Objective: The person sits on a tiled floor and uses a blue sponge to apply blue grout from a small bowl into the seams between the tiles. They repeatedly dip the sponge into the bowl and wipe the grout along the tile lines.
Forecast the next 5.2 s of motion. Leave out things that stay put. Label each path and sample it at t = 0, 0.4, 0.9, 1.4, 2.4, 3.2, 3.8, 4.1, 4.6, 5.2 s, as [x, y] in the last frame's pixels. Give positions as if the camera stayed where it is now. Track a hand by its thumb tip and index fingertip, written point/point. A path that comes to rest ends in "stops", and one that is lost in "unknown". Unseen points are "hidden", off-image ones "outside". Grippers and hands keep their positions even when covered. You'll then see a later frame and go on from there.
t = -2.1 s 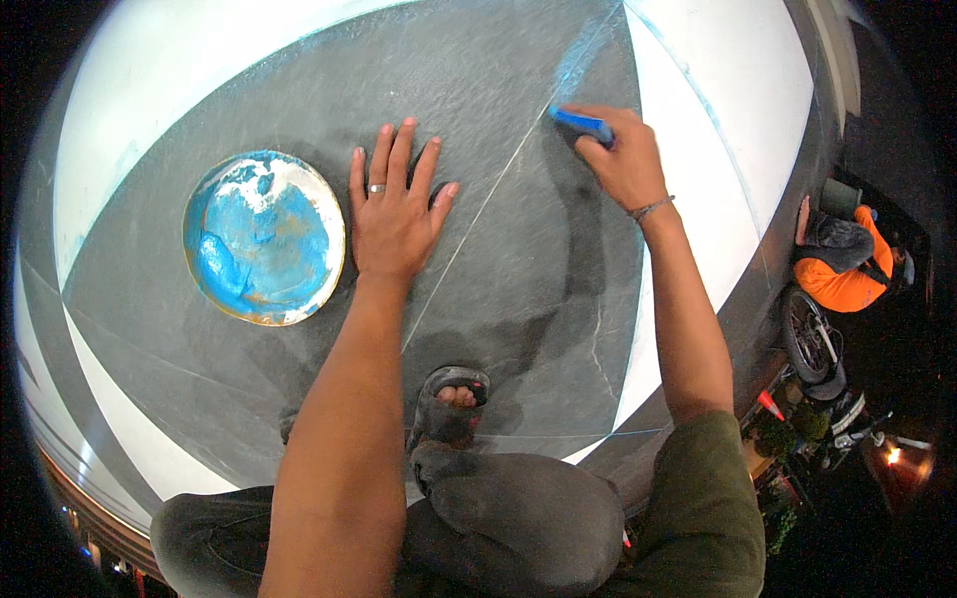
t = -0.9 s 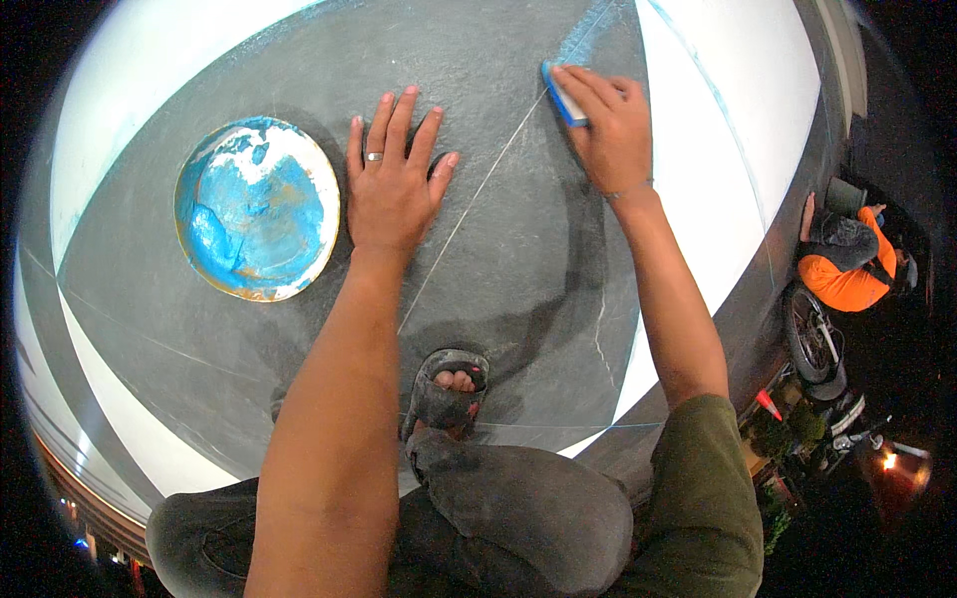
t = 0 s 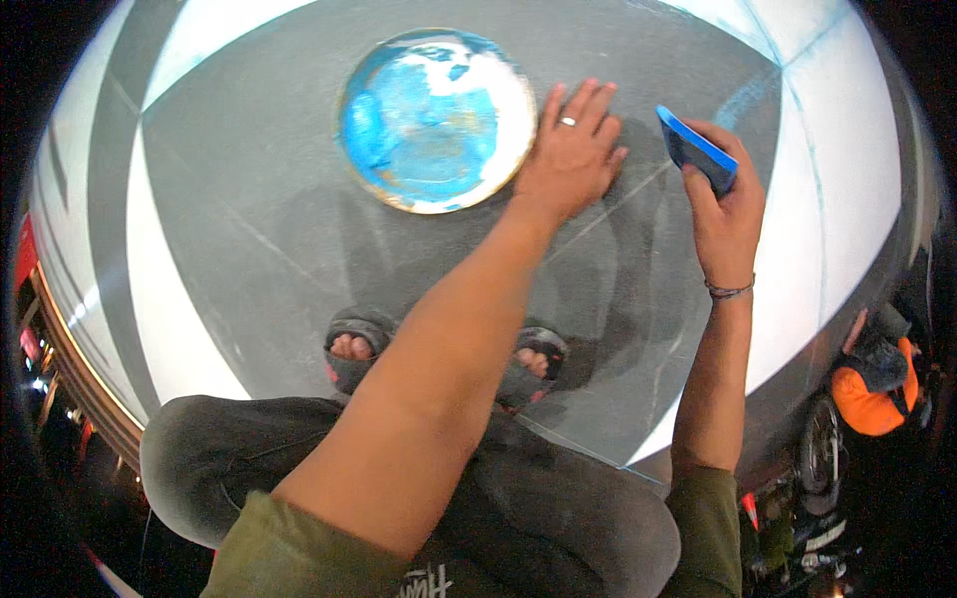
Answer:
blue rectangular sponge: [697, 151] [473, 103] [447, 148] [655, 152] [695, 148] [695, 160] [693, 143] [686, 170] [685, 162] [681, 192]
left hand: [619, 154]/[614, 113] [544, 234]/[549, 208] [532, 239]/[527, 199] [518, 248]/[524, 212] unknown
right hand: [685, 171]/[681, 128] [472, 123]/[463, 96] [454, 158]/[449, 141] [654, 174]/[650, 141] [696, 158]/[692, 136] [696, 176]/[697, 139] [689, 151]/[691, 136] [680, 185]/[677, 155] [679, 177]/[677, 155] [699, 216]/[674, 186]

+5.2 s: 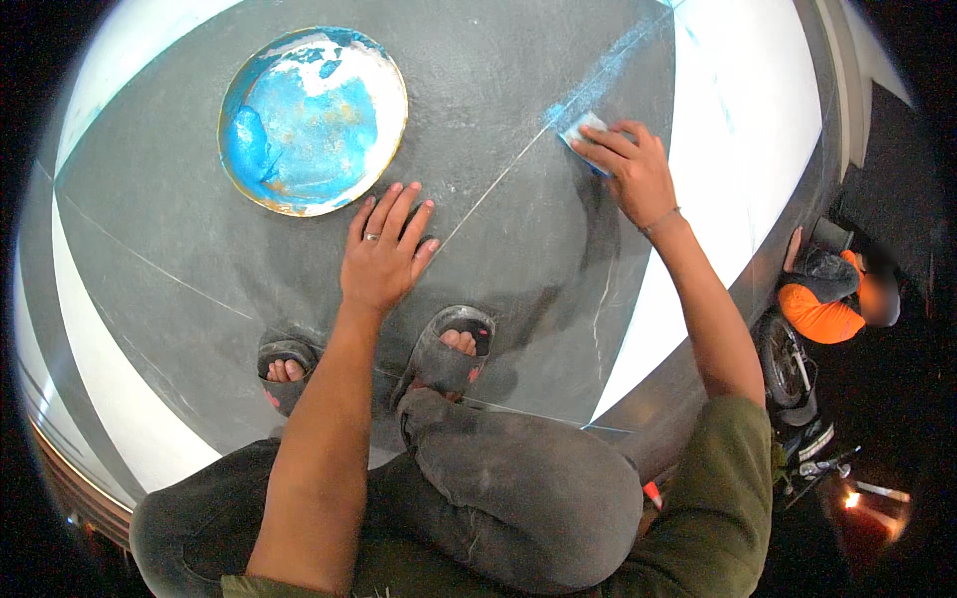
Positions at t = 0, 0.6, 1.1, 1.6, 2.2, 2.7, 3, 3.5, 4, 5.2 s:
blue rectangular sponge: [588, 141] [524, 190] [562, 172] [528, 185] [579, 280] [553, 300] [499, 301] [491, 273] [338, 152] [310, 147]
right hand: [611, 162]/[579, 136] [538, 192]/[529, 167] [584, 176]/[562, 140] [543, 192]/[531, 165] [592, 312]/[581, 242] [557, 327]/[554, 255] [506, 323]/[492, 257] [494, 293]/[484, 237] [341, 171]/[330, 136] [300, 145]/[314, 145]

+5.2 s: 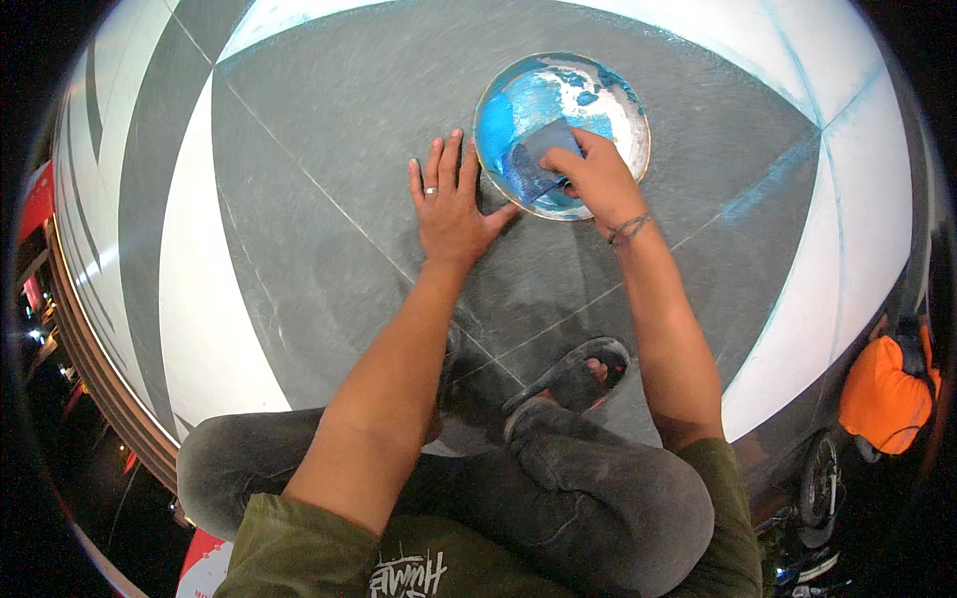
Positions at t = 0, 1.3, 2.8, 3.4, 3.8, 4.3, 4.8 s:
blue rectangular sponge: [544, 158] [722, 238] [689, 260] [720, 230] [777, 196] [727, 235] [738, 240]
left hand: [522, 203]/[471, 141] [456, 170]/[441, 142] [462, 165]/[445, 138] stops
right hand: [541, 153]/[544, 157] [714, 253]/[719, 224] [681, 271]/[686, 241] [705, 245]/[712, 219] [763, 204]/[769, 185] [716, 246]/[719, 223] [717, 253]/[721, 233]

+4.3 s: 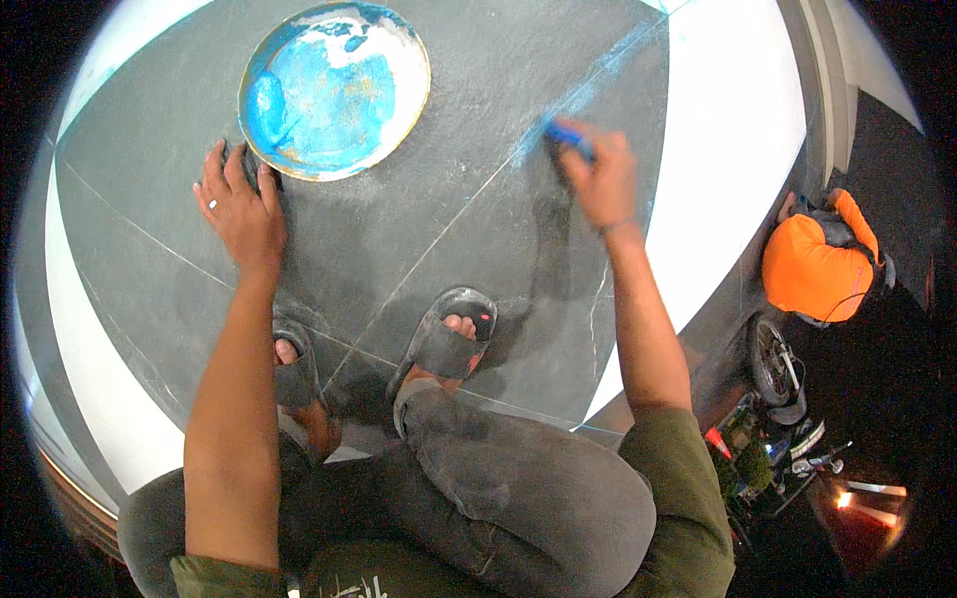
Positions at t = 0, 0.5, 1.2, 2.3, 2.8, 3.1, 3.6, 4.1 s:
blue rectangular sponge: [568, 139] [584, 141] [329, 112] [521, 104] [519, 176] [549, 162] [501, 197] [550, 136]
left hand: [262, 163]/[238, 144] [265, 162]/[240, 142] [288, 161]/[261, 129] [274, 166]/[251, 133] [269, 159]/[248, 128] stops
right hand: [558, 154]/[555, 129] [562, 162]/[561, 139] [320, 129]/[333, 108] [513, 106]/[513, 81] [514, 203]/[509, 163] [537, 177]/[537, 150] [493, 220]/[486, 185] [534, 160]/[535, 134]

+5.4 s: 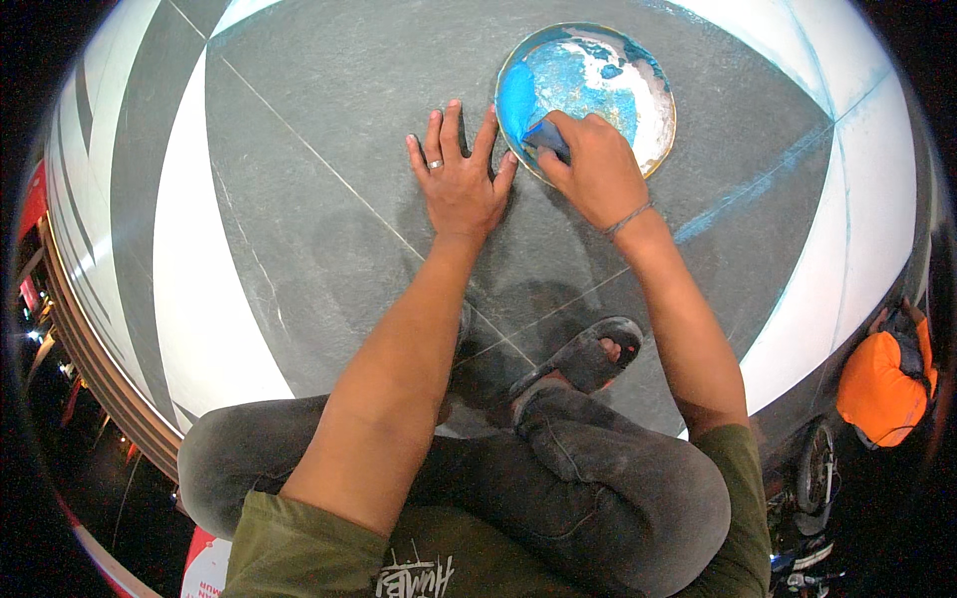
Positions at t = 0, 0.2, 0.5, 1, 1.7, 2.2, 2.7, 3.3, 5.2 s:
blue rectangular sponge: [546, 138] [554, 134] [596, 156] [680, 220] [686, 236] [708, 278] [709, 290] [708, 289] [742, 210]
left hand: [513, 155]/[490, 114] [514, 153]/[490, 113] [512, 151]/[488, 110] [544, 133]/[533, 116] [676, 185]/[663, 165] [651, 107]/[638, 90] [632, 92]/[653, 93] [644, 5]/outside [412, 363]/[437, 333]
right hand: [545, 152]/[549, 132] [548, 144]/[553, 132] [596, 148]/[585, 138] [693, 217]/[680, 192] [695, 235]/[687, 216] [717, 276]/[716, 263] [719, 289]/[717, 276] [717, 286]/[714, 273] [733, 212]/[749, 202]

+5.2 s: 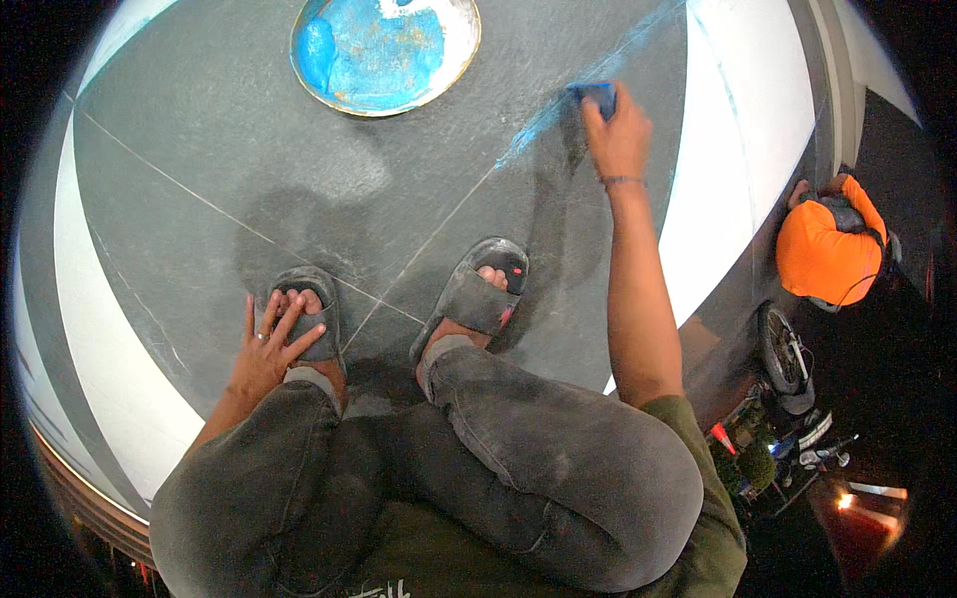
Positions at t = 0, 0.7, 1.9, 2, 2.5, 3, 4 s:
blue rectangular sponge: [595, 97] [516, 166] [613, 67] [592, 78] [463, 228] [512, 189] [561, 119]
left hand: [310, 368]/[321, 326] [285, 366]/[334, 330] unknown
right hand: [585, 101]/[601, 88] [510, 191]/[508, 154] [605, 76]/[608, 61] [585, 88]/[586, 70] [474, 241]/[458, 206] [509, 205]/[502, 177] [545, 142]/[545, 116]

